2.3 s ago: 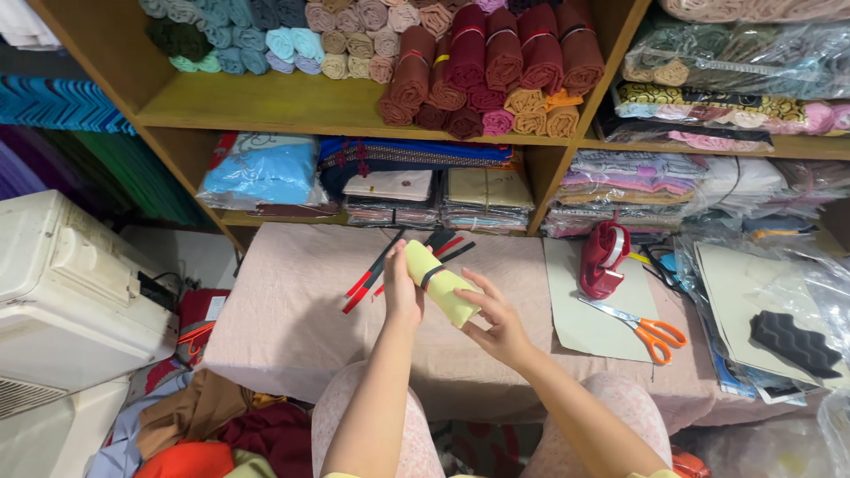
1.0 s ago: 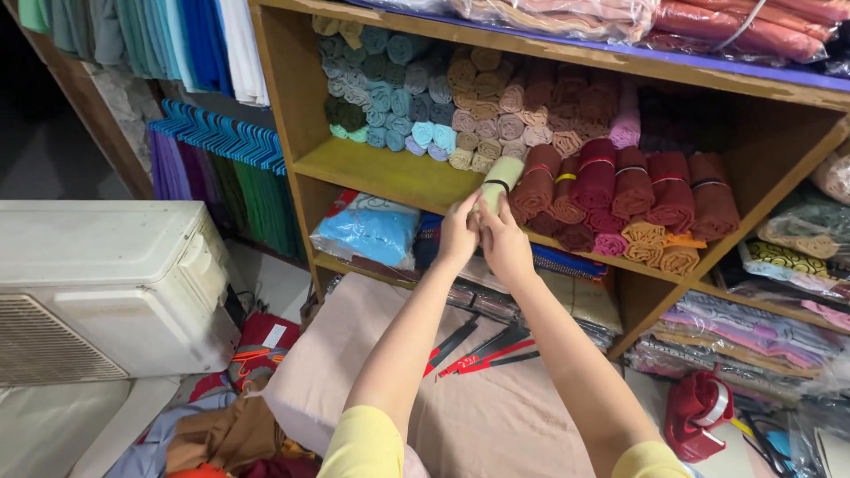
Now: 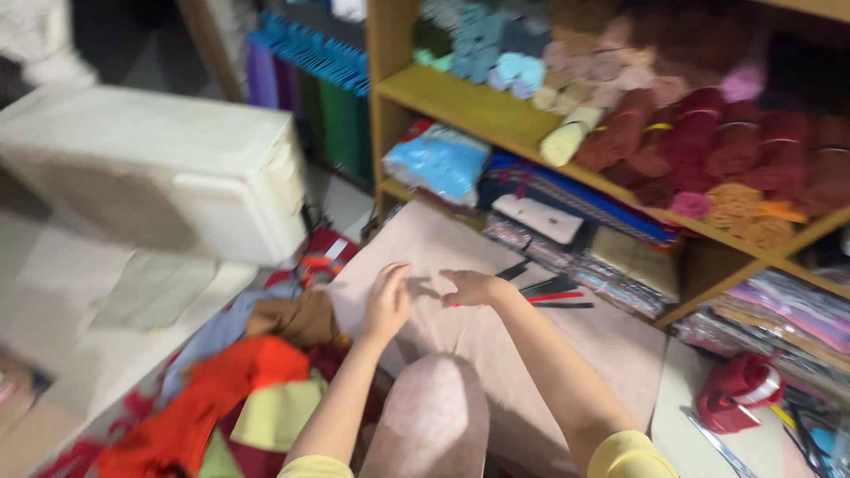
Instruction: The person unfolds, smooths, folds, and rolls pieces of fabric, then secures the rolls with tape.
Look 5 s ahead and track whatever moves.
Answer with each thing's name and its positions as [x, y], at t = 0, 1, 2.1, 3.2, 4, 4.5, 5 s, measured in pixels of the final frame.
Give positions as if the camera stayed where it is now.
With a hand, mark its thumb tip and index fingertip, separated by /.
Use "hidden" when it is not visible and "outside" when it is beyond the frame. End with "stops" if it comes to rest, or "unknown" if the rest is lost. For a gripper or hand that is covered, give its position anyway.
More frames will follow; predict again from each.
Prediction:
pale yellow cloth: [279, 413] [279, 413] [377, 294] [589, 389] [612, 410] [653, 425] [643, 436]
left hand: [401, 287]/[412, 266] [250, 417]/[243, 420] [351, 357]/[344, 344] [567, 357]/[566, 328] [621, 382]/[626, 377] [580, 398]/[559, 356] [585, 408]/[567, 389]
right hand: [444, 301]/[445, 274] [333, 390]/[332, 373] [397, 272]/[383, 258] [688, 427]/[692, 409] [640, 391]/[632, 399] outside/[826, 455] outside

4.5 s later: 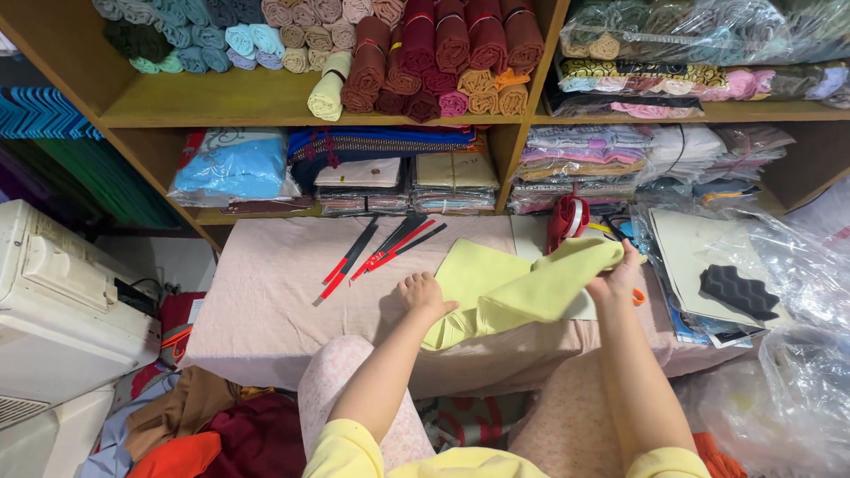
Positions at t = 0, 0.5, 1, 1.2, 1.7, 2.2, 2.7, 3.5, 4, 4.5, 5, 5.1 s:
pale yellow cloth: [515, 289] [516, 302] [471, 267] [445, 314] [416, 231] [431, 285] [432, 285] [430, 271] stops
left hand: [458, 304]/[428, 282] [462, 311]/[446, 303] [344, 230]/[354, 235] [294, 237]/[310, 236] [284, 249]/[274, 228] [304, 313]/[319, 293] [309, 299]/[317, 286] [300, 261]/[297, 267] [321, 261]/[313, 267] [315, 263]/[307, 266] [324, 269]/[307, 272] [316, 267]/[308, 265]
right hand: [626, 239]/[610, 242] [586, 330]/[605, 311] [590, 265]/[593, 265] [571, 311]/[572, 283] [571, 244]/[574, 236] [552, 291]/[546, 288] [568, 288]/[552, 261] [551, 249]/[555, 251] [521, 256]/[537, 259] [532, 256]/[541, 254] [517, 265]/[537, 263] [517, 263]/[533, 259]

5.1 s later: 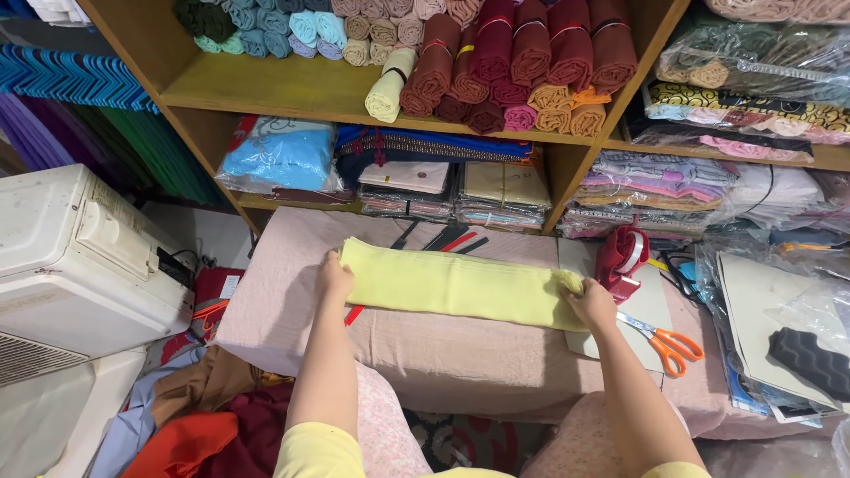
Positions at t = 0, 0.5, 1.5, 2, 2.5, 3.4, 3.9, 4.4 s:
pale yellow cloth: [458, 284] [454, 284] [488, 304] [476, 304] [480, 301] [445, 299] [433, 297] [429, 291]
left hand: [349, 266]/[342, 263] [333, 274]/[331, 254] [377, 276]/[382, 265] [363, 271]/[354, 276] [361, 291]/[343, 279] [404, 252]/[413, 285] [432, 300]/[421, 292] [382, 288]/[372, 265]
right hand: [559, 291]/[578, 289] [554, 289]/[589, 268] [595, 294]/[609, 264] [599, 293]/[614, 266] [614, 286]/[630, 259] [427, 293]/[435, 255] [454, 288]/[456, 264] [455, 301]/[459, 274]

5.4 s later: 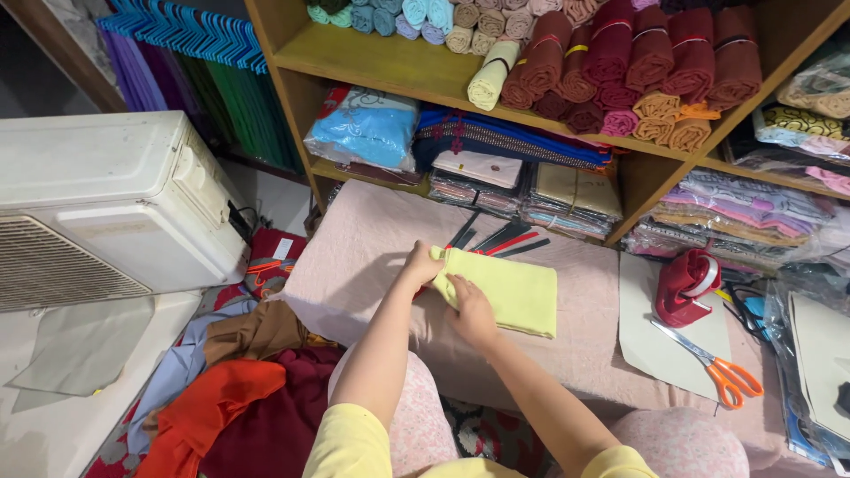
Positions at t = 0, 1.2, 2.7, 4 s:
pale yellow cloth: [498, 291] [589, 281] [575, 314] [571, 309]
left hand: [443, 261]/[427, 250] [586, 269]/[580, 254] [559, 336]/[555, 338] [549, 347]/[551, 341]
right hand: [449, 310]/[448, 273] [629, 271]/[631, 263] [601, 349]/[602, 338] [596, 337]/[596, 333]

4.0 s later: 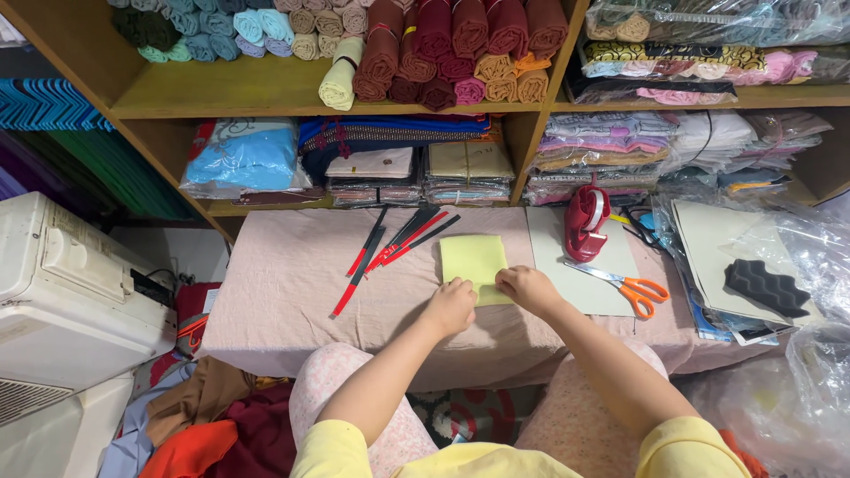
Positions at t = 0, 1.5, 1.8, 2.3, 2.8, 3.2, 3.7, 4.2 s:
pale yellow cloth: [475, 268] [468, 259] [471, 259] [472, 249] [472, 251] [476, 260] [462, 251] [453, 245]
left hand: [468, 308]/[468, 303] [457, 281]/[456, 273] [459, 260]/[452, 262] [449, 233]/[447, 231] [463, 236]/[462, 237] [468, 271]/[465, 247] [446, 259]/[449, 239] [363, 274]/[345, 259]
right hand: [500, 287]/[500, 283] [488, 280]/[492, 260] [488, 257]/[493, 254] [483, 232]/[485, 231] [479, 234]/[474, 237] [480, 250]/[476, 246] [471, 262]/[471, 241] [462, 261]/[472, 239]

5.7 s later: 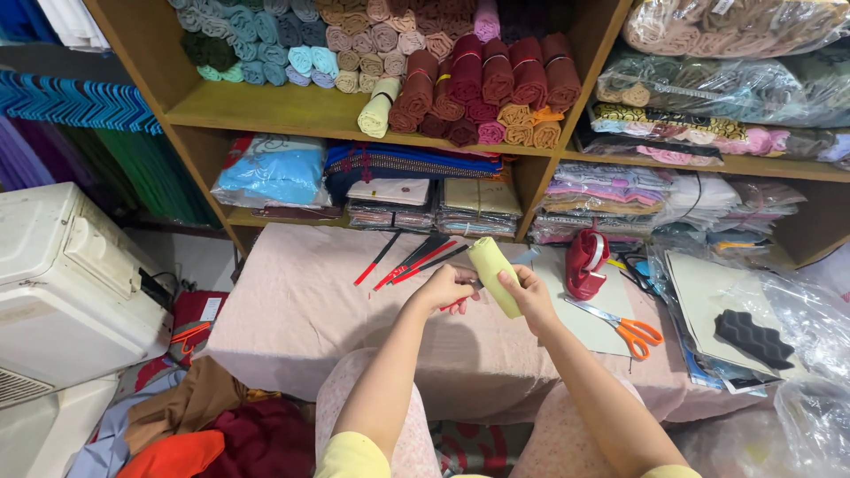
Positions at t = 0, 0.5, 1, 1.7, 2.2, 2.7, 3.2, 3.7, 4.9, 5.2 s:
pale yellow cloth: [497, 276] [500, 260] [495, 261] [495, 260] [506, 250] [509, 252] [499, 262] [491, 264] stops
red and black strap: [477, 285] [482, 269] [472, 274] [471, 285] [471, 285] [471, 285] hidden hidden hidden hidden
red and black strap: hidden hidden hidden [416, 254] [488, 254] [491, 256] [504, 256] [504, 260] [501, 253] [504, 252]
left hand: [474, 291]/[480, 280] [469, 254]/[482, 264] [423, 262]/[419, 258] [397, 274]/[394, 270] [456, 266]/[463, 260] [470, 262]/[472, 266] [500, 270]/[498, 261] [498, 265]/[496, 261] [497, 252]/[485, 250] [498, 251]/[488, 245]
right hand: [500, 269]/[502, 273] [502, 255]/[507, 259] [492, 255]/[499, 261] [494, 253]/[501, 259] [516, 242]/[506, 249] [509, 247]/[515, 251] [500, 262]/[503, 260] [490, 275]/[496, 265] [503, 260]/[538, 226] [505, 259]/[502, 260]

